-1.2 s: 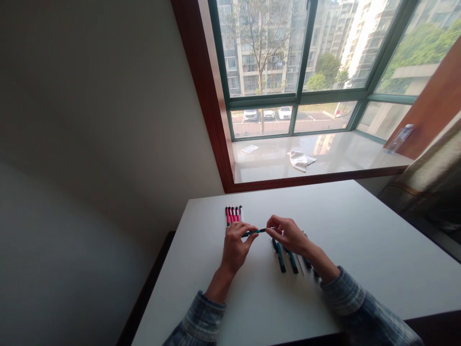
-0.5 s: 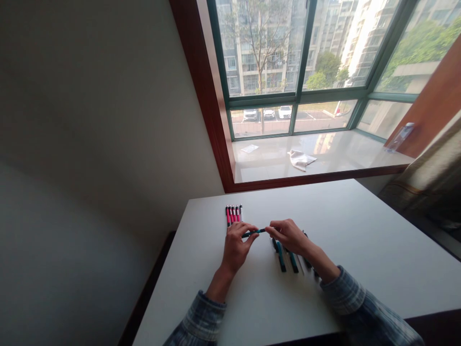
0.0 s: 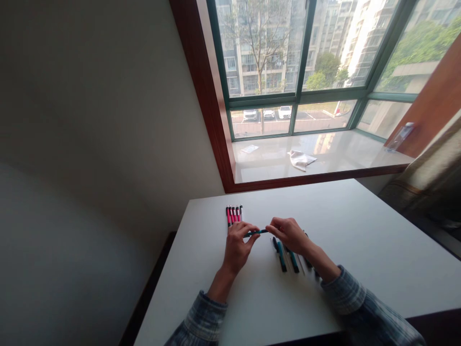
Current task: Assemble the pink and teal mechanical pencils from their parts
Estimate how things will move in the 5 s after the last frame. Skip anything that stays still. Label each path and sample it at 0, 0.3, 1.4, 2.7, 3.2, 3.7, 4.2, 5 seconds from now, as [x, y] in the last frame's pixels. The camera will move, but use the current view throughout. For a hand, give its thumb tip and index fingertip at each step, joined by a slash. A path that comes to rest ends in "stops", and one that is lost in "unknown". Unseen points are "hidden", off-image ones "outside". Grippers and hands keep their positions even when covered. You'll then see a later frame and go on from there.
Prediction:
teal mechanical pencil: [257, 232] [259, 233] [250, 229] [239, 221] [243, 216] stops
black pencil grip section: [274, 243] [274, 243] [274, 243] [274, 243] [274, 243] [274, 243] [274, 243] [260, 236]
left hand: [259, 234]/[260, 232] [261, 235]/[262, 233] [239, 219]/[240, 217] [223, 220]/[226, 217] [229, 220]/[232, 217] [240, 220]/[243, 218] [240, 221]/[243, 220] [262, 235]/[259, 225]
right hand: [266, 227]/[271, 234] [267, 224]/[275, 240] [261, 235]/[262, 245] [244, 236]/[242, 237] [270, 221]/[266, 220] [276, 252]/[267, 236] [277, 247]/[271, 236] [258, 249]/[250, 229]

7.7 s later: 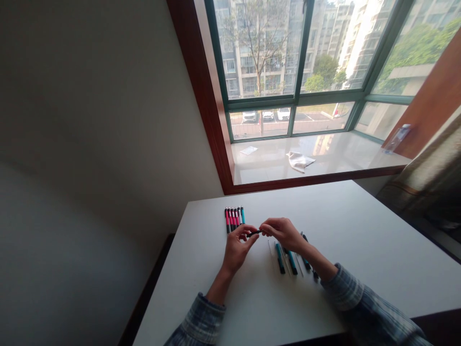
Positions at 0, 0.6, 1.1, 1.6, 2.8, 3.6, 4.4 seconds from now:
teal pencil barrel: [280, 259] [280, 259] [280, 259] [280, 259] [280, 260] [257, 247] [256, 244]
black pencil grip section: [254, 233] [254, 234] [254, 235] [254, 235] [248, 225] stops
left hand: [260, 234]/[258, 232] [260, 235]/[258, 233] [260, 235]/[259, 233] [260, 236]/[259, 233] [254, 231]/[251, 224] [256, 237]/[256, 231] [257, 235]/[256, 230]
right hand: [261, 227]/[260, 233] [262, 226]/[263, 238] [259, 236]/[261, 236] [261, 234]/[262, 235] [286, 278]/[269, 242] [270, 258]/[261, 235] [272, 252]/[271, 253]

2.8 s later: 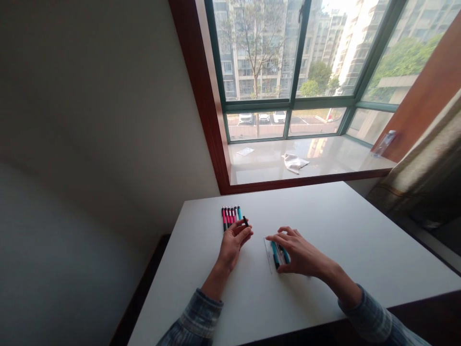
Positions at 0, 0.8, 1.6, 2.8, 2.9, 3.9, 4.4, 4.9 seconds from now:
teal pencil barrel: [276, 256] [254, 243] [252, 241] [242, 232] [240, 230] [250, 232] stops
black pencil grip section: [246, 222] [247, 226] [247, 224] [238, 222] [235, 221] [243, 225] stops
thin white refill tube: [268, 256] [268, 256] [268, 256] [264, 253] [259, 258] [259, 219] [252, 222] [251, 218]
left hand: [251, 228]/[248, 221] [253, 233]/[253, 228] [254, 232]/[253, 227] [245, 227]/[242, 222] [242, 226]/[240, 221] [254, 235]/[254, 230] [251, 231]/[249, 227] [250, 230]/[248, 225]
right hand: [281, 273]/[265, 238] [266, 253]/[258, 232] [268, 248]/[267, 249] [264, 260]/[264, 260] [265, 262]/[263, 266] [256, 223]/[257, 223] [268, 241]/[270, 243] [268, 237]/[267, 240]

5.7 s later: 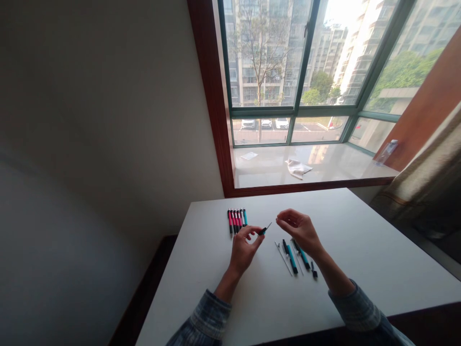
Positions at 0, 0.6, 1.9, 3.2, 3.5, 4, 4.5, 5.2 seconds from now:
black pencil grip section: hidden hidden [285, 220] [278, 226] stops
right hand: [277, 221]/[277, 220] [270, 227]/[270, 223] [284, 222]/[280, 221] [280, 230]/[279, 227] [281, 230]/[280, 227] [280, 230]/[278, 228] [279, 230]/[283, 235] [280, 230]/[283, 235]

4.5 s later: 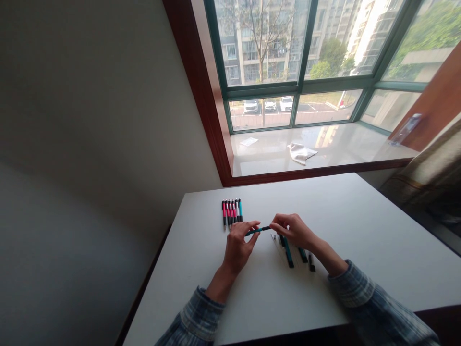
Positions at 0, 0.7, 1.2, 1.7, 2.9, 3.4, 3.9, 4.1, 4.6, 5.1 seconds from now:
teal pencil barrel: [256, 231] [257, 230] [258, 231] [258, 231] [257, 214] [243, 210] stops
black pencil grip section: [266, 228] [267, 228] [266, 229] [267, 230] [263, 222] [241, 223] [238, 226] [238, 226] hidden hidden
black pencil grip section: [282, 240] [282, 240] [282, 240] [282, 240] [282, 240] [282, 240] [282, 240] [282, 240] [281, 239] [275, 228]
left hand: [258, 231]/[261, 223] [260, 232]/[262, 224] [261, 233]/[264, 224] [262, 233]/[265, 225] [235, 224]/[234, 213] [230, 226]/[229, 216] [232, 228]/[234, 219] [237, 228]/[241, 223] [241, 228]/[247, 226] [256, 232]/[257, 225]
right hand: [270, 227]/[274, 231] [270, 227]/[274, 231] [270, 228]/[274, 232] [270, 226]/[280, 235] [267, 228]/[264, 224] [245, 232]/[241, 230] [255, 222]/[250, 220] [275, 230]/[268, 221] [282, 252]/[271, 235] [276, 241]/[265, 224]

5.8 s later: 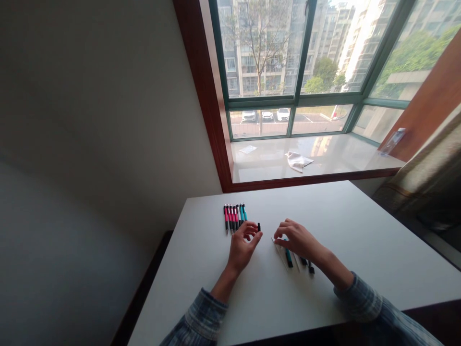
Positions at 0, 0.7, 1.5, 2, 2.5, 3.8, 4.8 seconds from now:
small silver pencil tip: [274, 240] [267, 222] [266, 225] [266, 227] [266, 228] [261, 238] hidden
teal pencil barrel: [288, 257] [288, 257] [288, 257] [288, 257] [288, 257] [289, 251] [265, 243]
right hand: [275, 242]/[275, 241] [270, 222]/[267, 220] [268, 224]/[266, 226] [267, 226]/[268, 230] [267, 228]/[269, 232] [294, 265]/[280, 232] [280, 252]/[275, 240]

